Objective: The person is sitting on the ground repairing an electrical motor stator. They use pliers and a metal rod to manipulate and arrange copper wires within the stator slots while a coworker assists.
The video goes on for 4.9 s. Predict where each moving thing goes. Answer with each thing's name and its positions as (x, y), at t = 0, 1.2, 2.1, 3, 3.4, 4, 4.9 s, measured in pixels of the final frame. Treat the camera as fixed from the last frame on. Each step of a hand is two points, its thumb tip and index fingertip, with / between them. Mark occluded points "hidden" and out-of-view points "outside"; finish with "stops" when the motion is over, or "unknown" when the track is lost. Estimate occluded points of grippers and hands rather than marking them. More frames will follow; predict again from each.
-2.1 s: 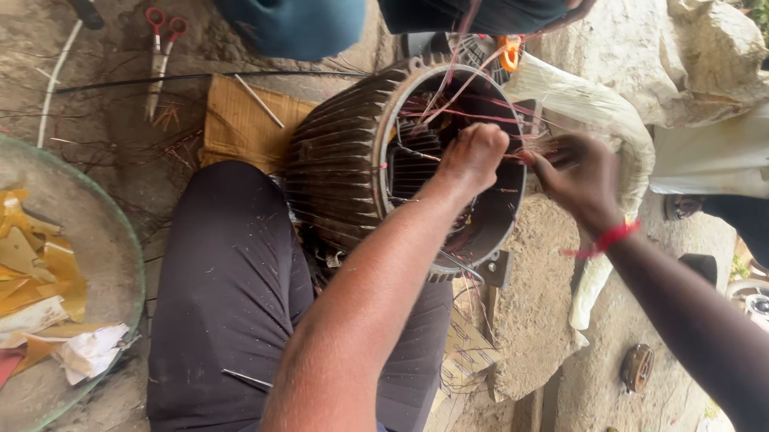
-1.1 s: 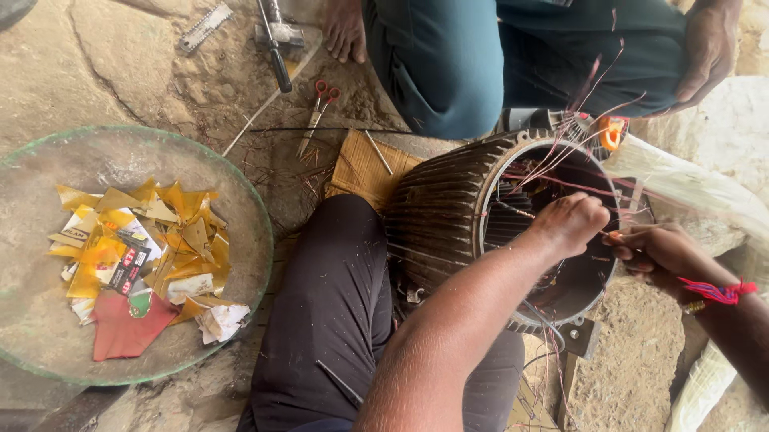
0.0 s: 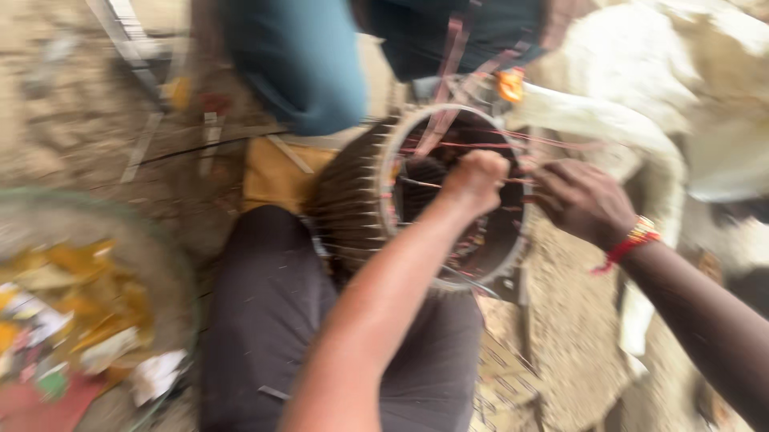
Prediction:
metal pliers with worn red grips: hidden (349, 338) (468, 396) (545, 181) (541, 177) (539, 191) (536, 170)
twisted copper wire lead: (517, 180) hidden (488, 169) (496, 174) stops
left hand: (493, 181)/(499, 179) (464, 169)/(465, 170) (483, 166)/(481, 168) (475, 169)/(479, 174) stops
right hand: (537, 195)/(536, 170) (361, 359)/(361, 339) outside (572, 191)/(569, 185) (562, 192)/(573, 183) (560, 213)/(559, 214) (569, 173)/(572, 170)

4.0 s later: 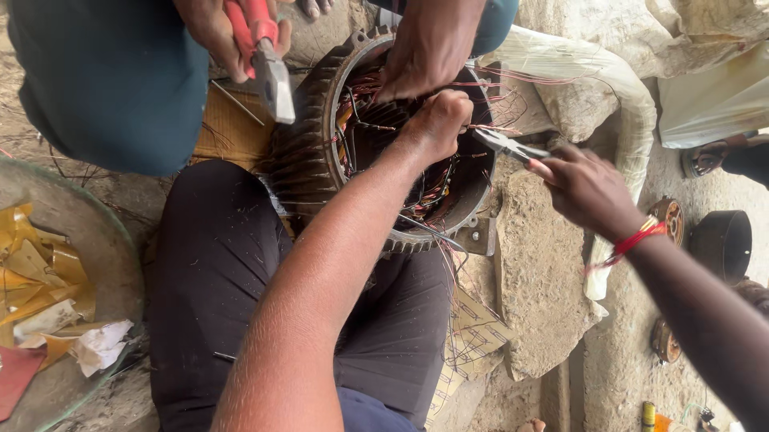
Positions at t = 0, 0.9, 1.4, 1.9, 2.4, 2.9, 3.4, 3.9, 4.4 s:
metal pliers with worn red grips: (517, 149) (515, 126) (508, 155) (515, 135) (516, 128) (514, 127) (514, 127) (517, 136) (519, 147)
right hand: (537, 173)/(536, 173) (549, 130)/(553, 126) (545, 195)/(529, 196) (542, 145)/(548, 137) (555, 144)/(554, 133) (550, 139)/(554, 139) (543, 130)/(555, 129) (544, 154)/(557, 156) (540, 165)/(541, 156)

